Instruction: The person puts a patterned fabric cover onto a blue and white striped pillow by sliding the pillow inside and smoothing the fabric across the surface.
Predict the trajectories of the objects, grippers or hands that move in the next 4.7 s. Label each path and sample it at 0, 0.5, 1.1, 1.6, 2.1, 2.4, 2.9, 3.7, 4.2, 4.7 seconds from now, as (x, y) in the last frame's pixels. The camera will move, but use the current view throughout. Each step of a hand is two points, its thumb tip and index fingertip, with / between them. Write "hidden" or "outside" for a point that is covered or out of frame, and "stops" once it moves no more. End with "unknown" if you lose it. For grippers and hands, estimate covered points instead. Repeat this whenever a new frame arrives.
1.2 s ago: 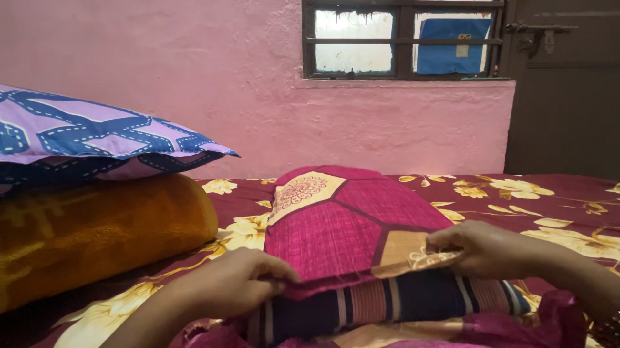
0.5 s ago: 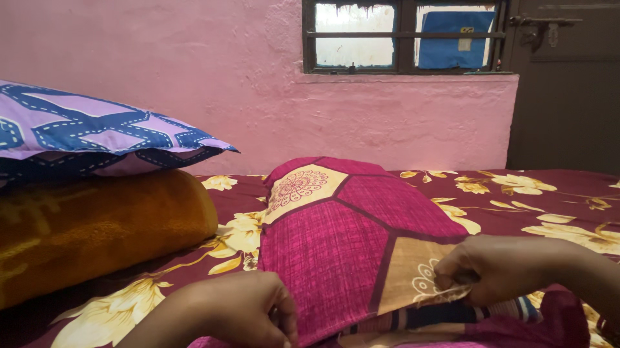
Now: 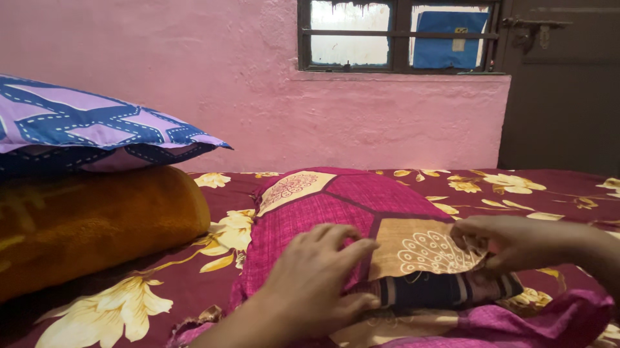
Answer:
magenta patterned pillow cover: (354, 237) (353, 232) (354, 233) (355, 242) (352, 238) (358, 239) (358, 243) (358, 240) (430, 210) (428, 227)
blue and white striped pillow: (426, 291) (440, 276) (398, 301) (398, 301) hidden hidden hidden hidden hidden hidden
left hand: (376, 307)/(372, 246) (387, 279)/(401, 217) (367, 274)/(372, 249) (382, 332)/(359, 322) (352, 310)/(364, 289) (345, 280)/(335, 258) (230, 237)/(233, 233) (353, 275)/(314, 317) (297, 230)/(269, 218) (298, 220)/(264, 227)
right hand: (478, 274)/(459, 248) (465, 257)/(455, 254) (420, 287)/(410, 256) outside (434, 338)/(409, 300) (435, 233)/(425, 231) (434, 224)/(429, 219) (411, 199)/(421, 205) (368, 227)/(362, 254) (382, 237)/(374, 198)

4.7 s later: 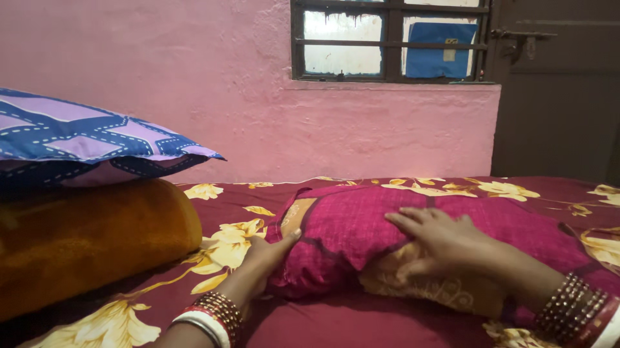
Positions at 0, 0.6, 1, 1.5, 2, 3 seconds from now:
magenta patterned pillow cover: (431, 242) (377, 262) (360, 271) (364, 268) (348, 270) (348, 259)
left hand: (295, 233)/(260, 240) (216, 261)/(200, 262) (371, 245)/(356, 213) (420, 212)/(400, 189) (415, 203)/(393, 203) (344, 209)/(337, 202)
right hand: (384, 253)/(375, 211) (351, 321)/(332, 290) (368, 267)/(362, 230) (449, 238)/(458, 217) (458, 225)/(459, 214) (496, 221)/(484, 241)

